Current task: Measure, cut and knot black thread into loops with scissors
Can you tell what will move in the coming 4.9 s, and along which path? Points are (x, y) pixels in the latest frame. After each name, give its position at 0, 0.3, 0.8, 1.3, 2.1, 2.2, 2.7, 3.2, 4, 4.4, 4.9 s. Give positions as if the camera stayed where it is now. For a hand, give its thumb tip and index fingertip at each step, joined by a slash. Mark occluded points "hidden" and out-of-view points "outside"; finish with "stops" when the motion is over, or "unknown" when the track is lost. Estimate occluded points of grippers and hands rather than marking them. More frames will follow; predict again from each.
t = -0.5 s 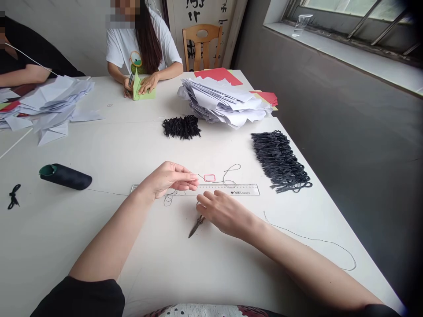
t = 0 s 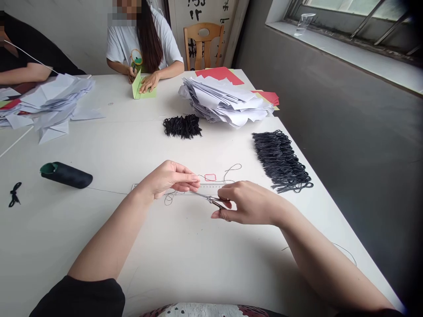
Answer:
small metal scissors: (213, 200) (213, 197) (213, 195) (213, 195) (210, 225) stops
black thread strand: (201, 177) (201, 177) (202, 175) (202, 175) (204, 178) (204, 178) (203, 187) (203, 194) (209, 178) (210, 169) (210, 173)
left hand: (202, 178)/(199, 182) (203, 179)/(200, 184) (202, 176)/(200, 180) (202, 176)/(200, 180) (205, 180)/(201, 183) (205, 181)/(202, 184) (208, 190)/(204, 195) (207, 192)/(202, 195) (208, 188)/(206, 191) (210, 167)/(211, 171) (211, 171)/(207, 180)
right hand: (213, 215)/(231, 211) (211, 214)/(237, 209) (209, 210)/(234, 211) (210, 209)/(235, 209) (224, 217)/(215, 219) (223, 218)/(214, 219) (207, 193)/(201, 190) (205, 196)/(204, 201) (210, 176)/(211, 179) (213, 171)/(209, 171) (211, 174)/(210, 177)

